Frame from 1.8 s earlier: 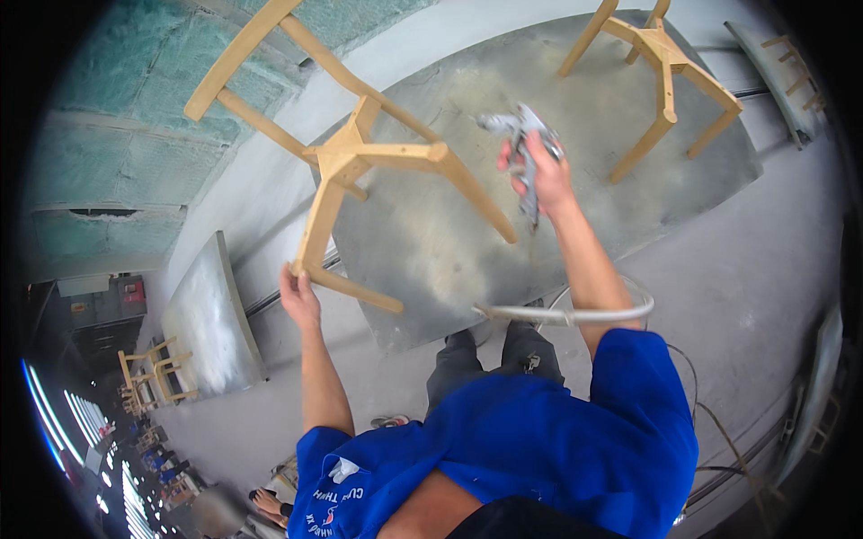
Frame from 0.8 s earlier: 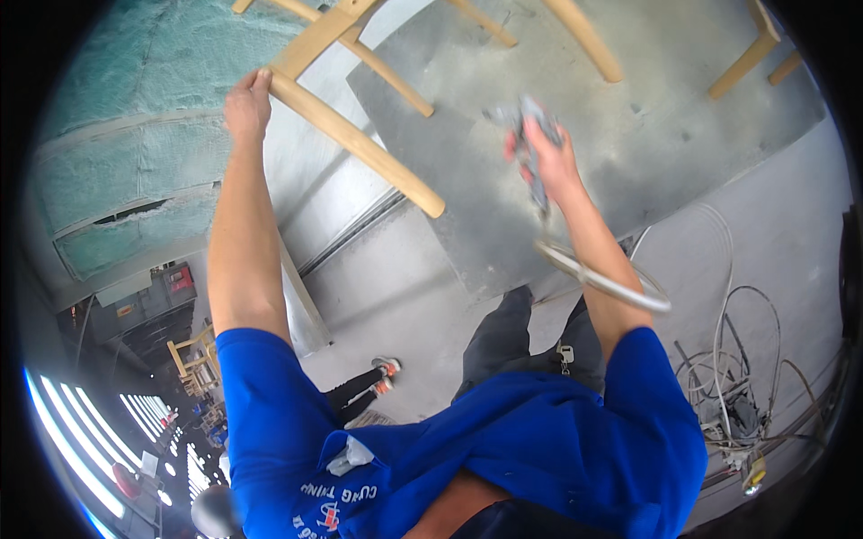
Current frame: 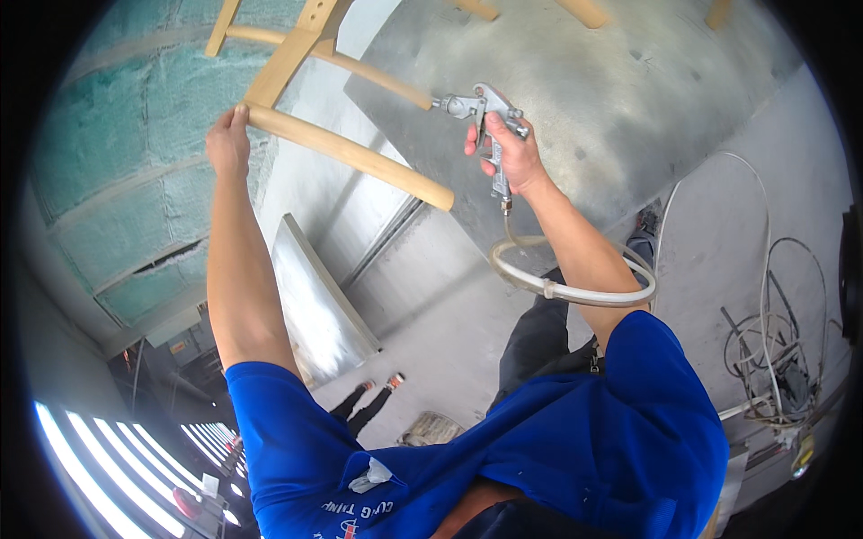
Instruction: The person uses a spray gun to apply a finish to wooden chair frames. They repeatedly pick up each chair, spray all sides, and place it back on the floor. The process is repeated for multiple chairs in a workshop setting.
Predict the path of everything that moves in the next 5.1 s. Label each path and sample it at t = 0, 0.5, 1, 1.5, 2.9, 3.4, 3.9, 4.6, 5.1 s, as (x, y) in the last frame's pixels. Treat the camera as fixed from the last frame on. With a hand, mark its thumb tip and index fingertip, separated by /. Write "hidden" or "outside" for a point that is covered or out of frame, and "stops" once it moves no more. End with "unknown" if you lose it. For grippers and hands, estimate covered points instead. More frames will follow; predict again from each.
wooden chair frame: (310, 36) (318, 17) (340, 1) (419, 26) outside stops
silver spray gun: (492, 119) (515, 58) (590, 186) (644, 311) (801, 151) hidden hidden (805, 113) (783, 217)
white spray hose: (573, 294) (585, 254) (641, 359) (614, 453) (769, 294) (833, 243) (829, 185) (804, 339) (693, 409)
left hand: (241, 105)/(236, 108) (248, 103)/(243, 106) (289, 100)/(280, 101) (468, 153)/(451, 150) (613, 284)/(615, 272) (693, 293)/(696, 283) (702, 296)/(702, 286) (660, 330)/(659, 314) (551, 364)/(558, 355)
right hand: (489, 112)/(475, 97) (502, 61)/(512, 38) (583, 207)/(591, 159) (629, 334)/(661, 278) (801, 127)/(787, 132) unknown

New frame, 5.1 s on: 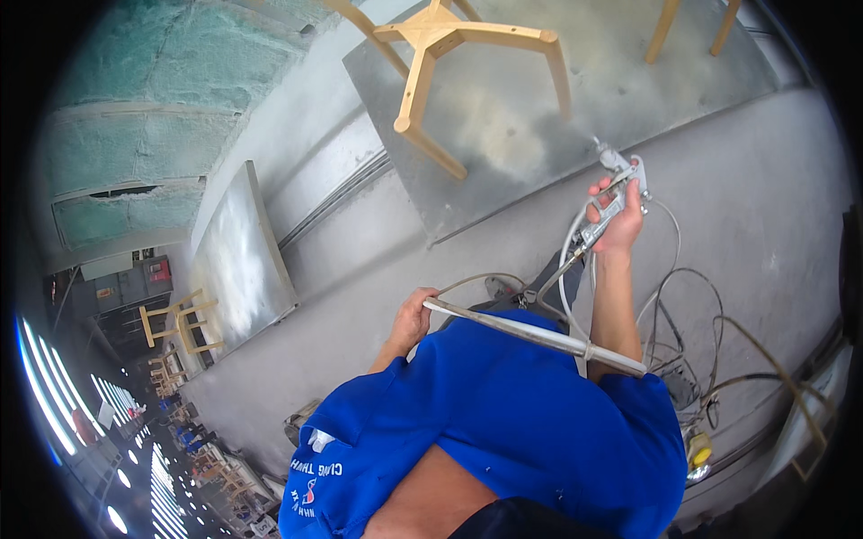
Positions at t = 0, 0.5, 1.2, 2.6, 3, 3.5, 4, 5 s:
silver spray gun: (622, 182) (591, 165) (562, 181) (428, 225) (514, 170) (505, 153) (402, 14) (250, 48)
white spray hose: (553, 340) (553, 345) (548, 318) (441, 290) (460, 342) (478, 336) (453, 288) (376, 266)
left hand: (431, 302)/(436, 293) (434, 309)/(438, 303) (408, 319)/(411, 313) (340, 296)/(340, 289) (353, 279)/(353, 270) (370, 259)/(370, 248) (368, 248)/(369, 235) (367, 241)/(364, 228)
right hand: (634, 181)/(626, 161) (604, 156)/(588, 139) (560, 167)/(553, 174) (432, 239)/(426, 213) (516, 197)/(505, 150) (501, 165)/(491, 127) (423, 33)/(374, 2) (258, 68)/(249, 50)

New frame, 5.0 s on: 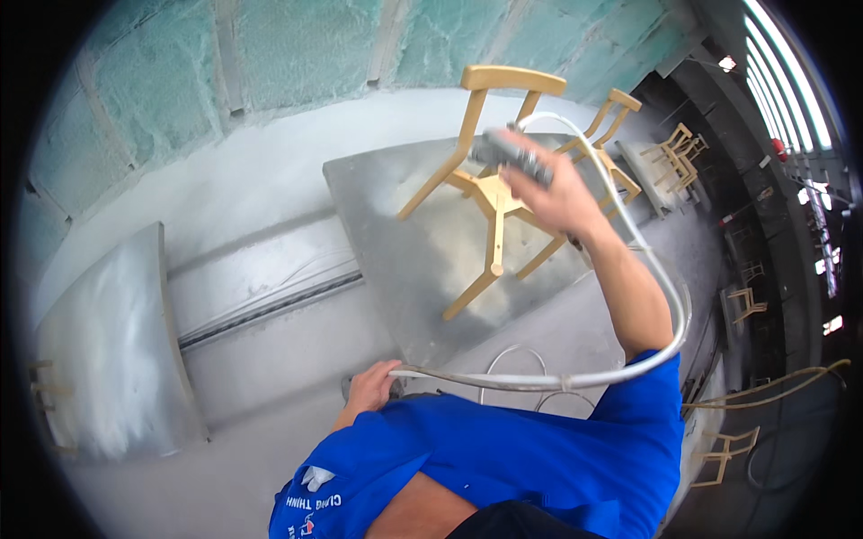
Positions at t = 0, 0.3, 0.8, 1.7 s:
silver spray gun: (512, 156) (614, 67) (642, 147) (448, 232)
white spray hose: (564, 381) (542, 319) (604, 350) (571, 339)
left hand: (393, 378)/(396, 363) (377, 360)/(375, 346) (436, 362)/(439, 350) (408, 403)/(409, 389)
right hand: (508, 182)/(496, 150) (600, 58)/(598, 66) (634, 151)/(627, 135) (453, 244)/(435, 225)

